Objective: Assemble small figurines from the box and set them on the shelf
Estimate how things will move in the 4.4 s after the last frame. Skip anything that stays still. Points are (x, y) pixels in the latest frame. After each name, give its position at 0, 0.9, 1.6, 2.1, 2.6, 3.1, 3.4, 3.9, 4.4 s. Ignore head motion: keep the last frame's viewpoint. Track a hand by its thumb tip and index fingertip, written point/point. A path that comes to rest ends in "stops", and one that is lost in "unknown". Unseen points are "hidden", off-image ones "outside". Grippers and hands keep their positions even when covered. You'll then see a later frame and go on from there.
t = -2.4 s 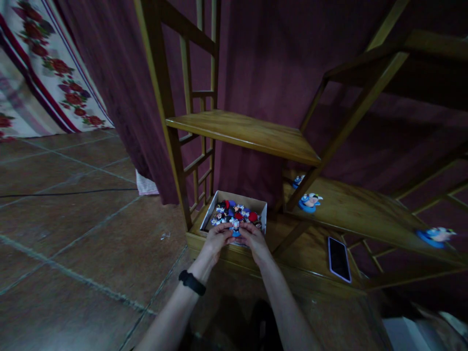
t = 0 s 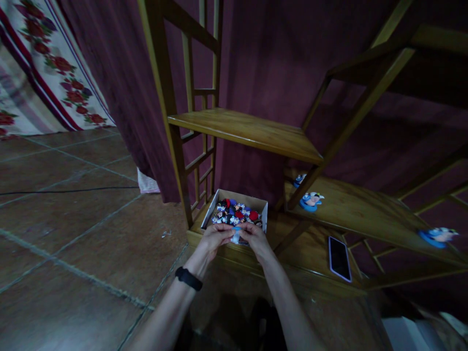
small white figurine with blue base: (236, 235) (235, 227) (235, 224) (234, 228) (234, 226) (235, 231) (235, 234) (234, 234) (234, 227)
left hand: (237, 232)/(234, 229) (231, 227)/(232, 223) (235, 230)/(233, 223) (232, 230)/(232, 224) (234, 227)/(232, 223) (236, 229)/(236, 226) (237, 230)/(237, 228) (237, 230)/(234, 229) (231, 224)/(232, 223)

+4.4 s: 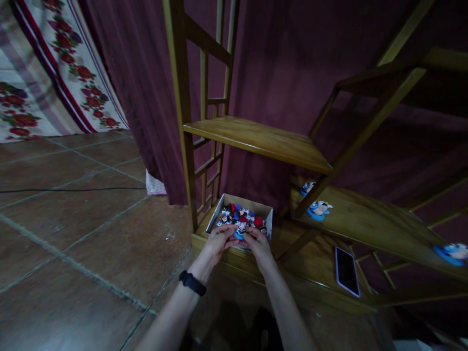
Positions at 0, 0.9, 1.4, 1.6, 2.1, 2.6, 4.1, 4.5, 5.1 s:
small white figurine with blue base: (240, 232) (238, 231) (238, 236) (235, 242) (242, 300) (237, 322) (239, 328) (241, 323) (241, 321)
left hand: (237, 229)/(237, 228) (236, 233)/(236, 228) (235, 237)/(234, 233) (234, 242)/(232, 238) (240, 302)/(239, 295) (238, 326)/(237, 322) (240, 324)/(240, 320) (236, 320)/(236, 310) (239, 319)/(236, 313)
right hand: (243, 233)/(243, 230) (242, 234)/(244, 230) (241, 239)/(242, 234) (239, 244)/(240, 239) (252, 318)/(247, 302) (243, 331)/(242, 315) (243, 332)/(245, 327) (246, 333)/(246, 317) (248, 336)/(250, 316)

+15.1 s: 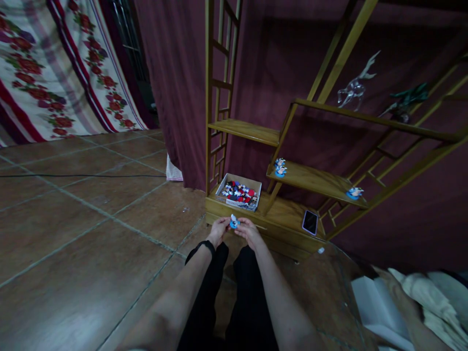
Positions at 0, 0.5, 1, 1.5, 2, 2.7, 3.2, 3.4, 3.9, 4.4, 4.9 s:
left hand: (233, 219)/(232, 221) (235, 222)/(235, 220) (237, 223)/(237, 219) (236, 223)/(236, 220) (239, 228)/(238, 220) (236, 223)/(237, 220) (237, 223)/(236, 219) (235, 222)/(236, 219) (237, 226)/(237, 219) stops

